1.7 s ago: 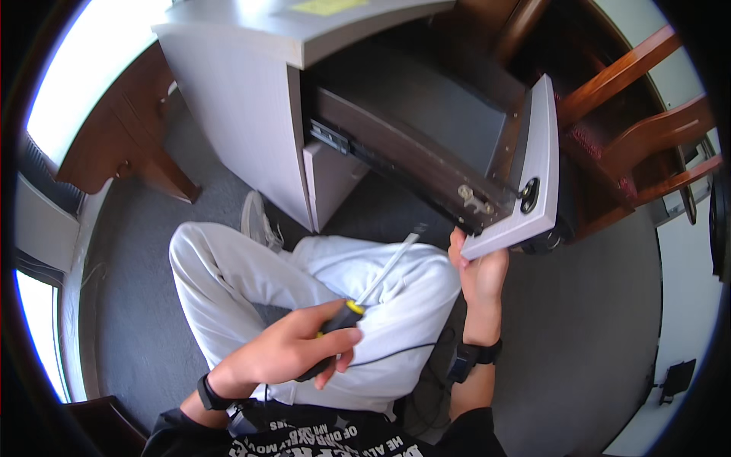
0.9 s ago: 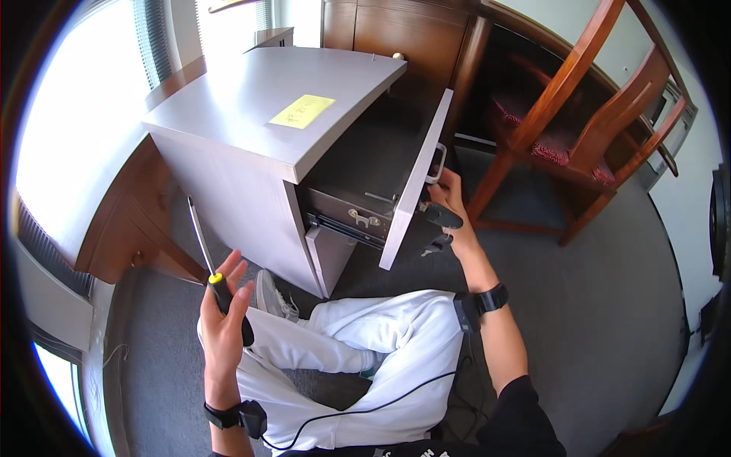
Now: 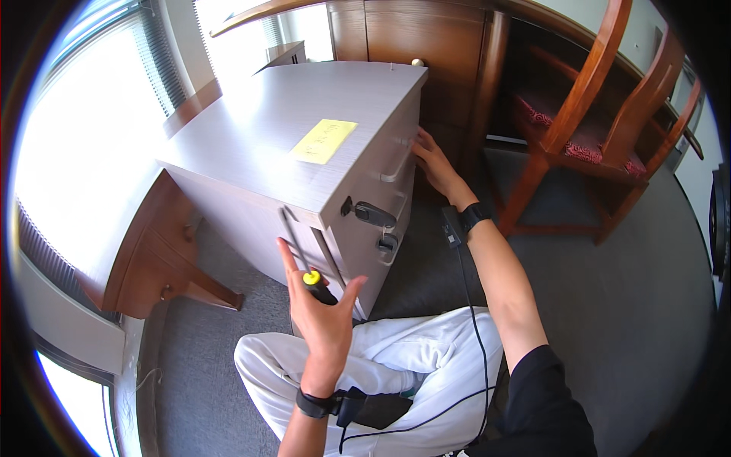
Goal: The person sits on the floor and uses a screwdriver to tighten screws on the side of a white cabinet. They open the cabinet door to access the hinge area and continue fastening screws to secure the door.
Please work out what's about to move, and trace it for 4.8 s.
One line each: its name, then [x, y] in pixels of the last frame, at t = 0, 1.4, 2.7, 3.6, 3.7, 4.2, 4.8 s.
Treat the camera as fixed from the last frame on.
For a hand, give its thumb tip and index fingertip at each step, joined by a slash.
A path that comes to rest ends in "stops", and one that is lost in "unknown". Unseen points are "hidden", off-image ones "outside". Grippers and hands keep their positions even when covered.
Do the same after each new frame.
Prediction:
black and yellow screwdriver: [312, 279] [218, 270] [221, 238] [222, 236] [220, 237] [212, 230] [194, 229]
white three-drawer cabinet: [308, 189] [299, 203] [300, 208] [301, 215] [299, 217] [301, 211] [269, 203]
left hand: [359, 281]/[305, 257] [243, 276]/[214, 238] [240, 257]/[213, 214] [243, 251]/[227, 252] [241, 251]/[224, 255] [234, 245]/[218, 247] [210, 233]/[203, 239]
right hand: [410, 141]/[414, 128] [409, 203]/[420, 183] [395, 171]/[413, 163] [395, 167]/[415, 163] [395, 169]/[415, 165] [393, 174]/[413, 170] [371, 215]/[382, 206]

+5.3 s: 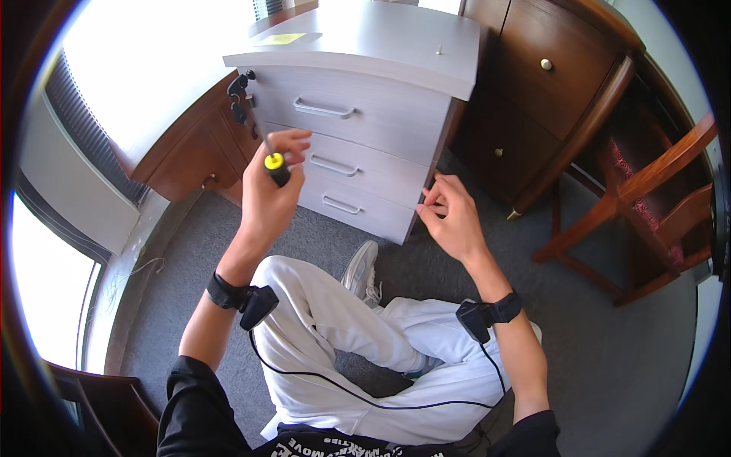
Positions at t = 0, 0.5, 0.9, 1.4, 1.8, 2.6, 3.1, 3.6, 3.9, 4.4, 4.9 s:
black and yellow screwdriver: [274, 162] [311, 131] [271, 155] [202, 236] [180, 280] [187, 323] [219, 375] [250, 381] [230, 369] [221, 371] [217, 372]
white three-drawer cabinet: [354, 120] [358, 238] stops
white-fronted drawer with lock: [337, 112] [320, 112] [310, 129] [283, 168] [268, 203] [250, 209] [260, 251] [250, 263] [256, 269] [252, 272] [248, 267]
small metal screw: [440, 50] [440, 50] [440, 50] [440, 50] [429, 54] [409, 62] [374, 163] [329, 306] [315, 311] [306, 301] [299, 291]
left hand: [296, 167]/[301, 150] [308, 144]/[318, 111] [282, 166]/[284, 145] [225, 250]/[224, 210] [211, 284]/[193, 251] [215, 330]/[203, 291] [204, 411]/[249, 369] [226, 351]/[253, 316] [208, 338]/[248, 314] [203, 338]/[240, 309] [200, 340]/[230, 298]
right hand: [422, 206]/[431, 205] [404, 218]/[410, 220] [397, 248]/[392, 243] [423, 240]/[411, 234] [447, 195]/[436, 183] [404, 56]/[417, 55] [420, 249]/[423, 248] [328, 318]/[335, 311] [328, 319]/[324, 309] [319, 314]/[315, 302] [316, 301]/[308, 291]

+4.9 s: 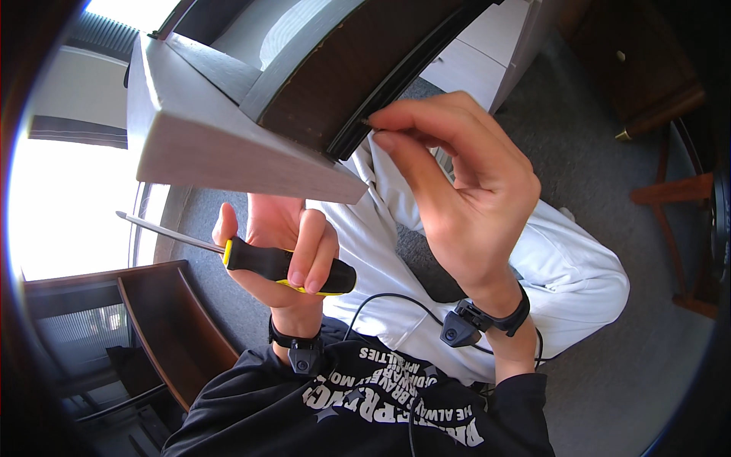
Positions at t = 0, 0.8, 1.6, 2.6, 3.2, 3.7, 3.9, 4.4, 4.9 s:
black and yellow screwdriver: [230, 254] [230, 255] [232, 255] [232, 246] [235, 246] [235, 246] [239, 252] [278, 286] [365, 306]
white-fronted drawer with lock: [280, 82] [280, 85] [280, 81] [279, 71] [279, 72] [281, 72] [283, 73] [276, 65] [276, 65]
left hand: [213, 208]/[259, 142] [214, 210]/[264, 138] [218, 207]/[271, 142] [221, 196]/[267, 132] [221, 199]/[267, 137] [221, 199]/[265, 131] [224, 202]/[272, 135] [250, 258]/[301, 262] [357, 266]/[386, 293]
right hand: [393, 143]/[381, 122] [369, 130]/[379, 120] [366, 133]/[382, 122] [386, 127]/[375, 115] [388, 128]/[373, 116] [393, 122]/[379, 112] [390, 124]/[379, 115] [342, 348]/[346, 305] [409, 310]/[405, 286]

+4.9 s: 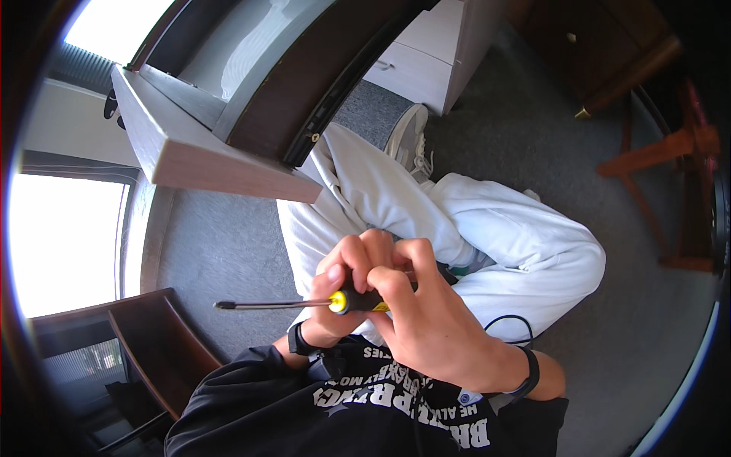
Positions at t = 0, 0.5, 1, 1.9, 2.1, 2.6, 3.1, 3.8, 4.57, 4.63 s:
black and yellow screwdriver: [339, 302] [454, 276] [482, 239] [473, 235] [474, 227] [465, 233] [461, 250] [471, 235] stops
white-fronted drawer with lock: [240, 91] [240, 91] [240, 105] stops
left hand: [326, 265]/[358, 289] [389, 217]/[368, 163] [221, 190]/[302, 128] [232, 197]/[299, 179] [242, 198]/[301, 191] [232, 206]/[296, 183] [258, 190]/[303, 189] [267, 189]/[310, 191] [286, 185]/[319, 186] [284, 185]/[319, 184]
right hand: [382, 303]/[373, 279] [498, 313]/[502, 279] [525, 317]/[552, 255] [537, 327]/[550, 248] [563, 289]/[545, 231] [529, 337]/[547, 240] [525, 358]/[587, 259] [517, 337]/[599, 265] [540, 360]/[611, 245] [533, 357]/[612, 250]

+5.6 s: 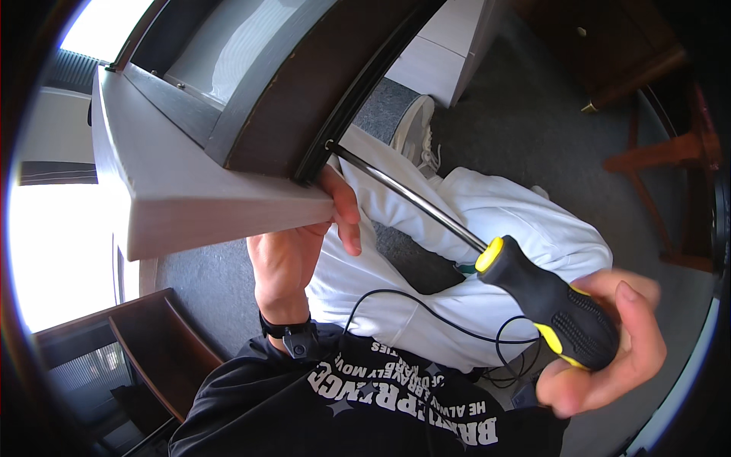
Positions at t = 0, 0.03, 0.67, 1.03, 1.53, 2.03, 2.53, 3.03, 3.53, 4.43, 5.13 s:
black and yellow screwdriver: [490, 255] [492, 252] [490, 254] [487, 254] [495, 246] [483, 258] [483, 243] [475, 258] [460, 274] [470, 264] [481, 249]
white-fronted drawer with lock: [240, 103] [239, 104] [240, 102] [241, 101] [240, 103] [235, 104] [237, 85] [238, 83] [237, 91] [231, 96] [230, 106]
left hand: [265, 193]/[330, 197] [263, 194]/[331, 197] [264, 190]/[334, 187] [255, 194]/[339, 190] [251, 199]/[339, 191] [256, 216]/[340, 167] [218, 182]/[248, 159] [229, 179]/[267, 154] [230, 189]/[263, 161] [228, 190]/[272, 155] [230, 190]/[287, 159]
right hand: [525, 392]/[634, 296] [527, 392]/[635, 298] [528, 356]/[613, 307] [562, 388]/[611, 270] [551, 383]/[633, 276] [520, 422]/[617, 310] [534, 396]/[637, 291] [514, 384]/[641, 356] [487, 404]/[596, 405] [516, 365]/[598, 357] [519, 335]/[584, 268]

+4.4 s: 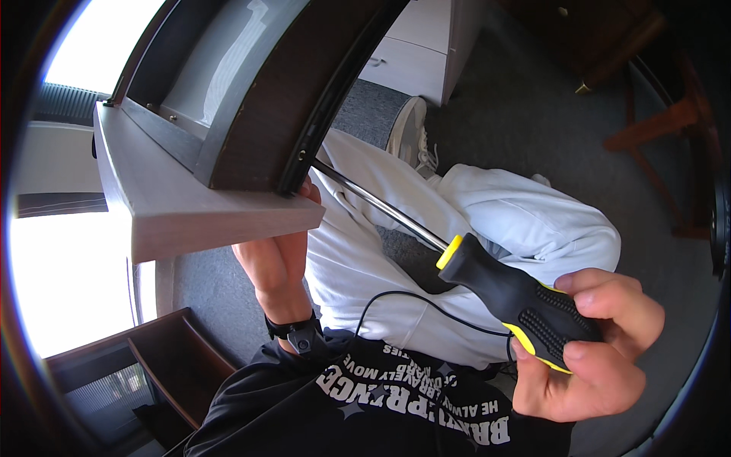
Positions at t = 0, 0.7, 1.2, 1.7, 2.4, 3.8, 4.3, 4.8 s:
black and yellow screwdriver: [450, 252] [466, 238] [464, 251] [478, 238] [484, 264] [514, 227] [609, 169] hidden
white-fronted drawer with lock: [223, 120] [220, 129] [223, 125] [218, 125] [238, 142] [254, 54] outside outside
left hand: [229, 205]/[267, 169] [229, 205]/[279, 172] [232, 205]/[276, 170] [244, 221]/[275, 172] [265, 232]/[278, 197] [278, 205]/[319, 177] [360, 36]/[381, 52] outside/[408, 17]
right hand: [511, 352]/[590, 339] [513, 322]/[573, 246] [515, 303]/[557, 260] [519, 308]/[558, 237] [515, 332]/[551, 249] [562, 289]/[563, 245] [615, 264]/[619, 190] unknown

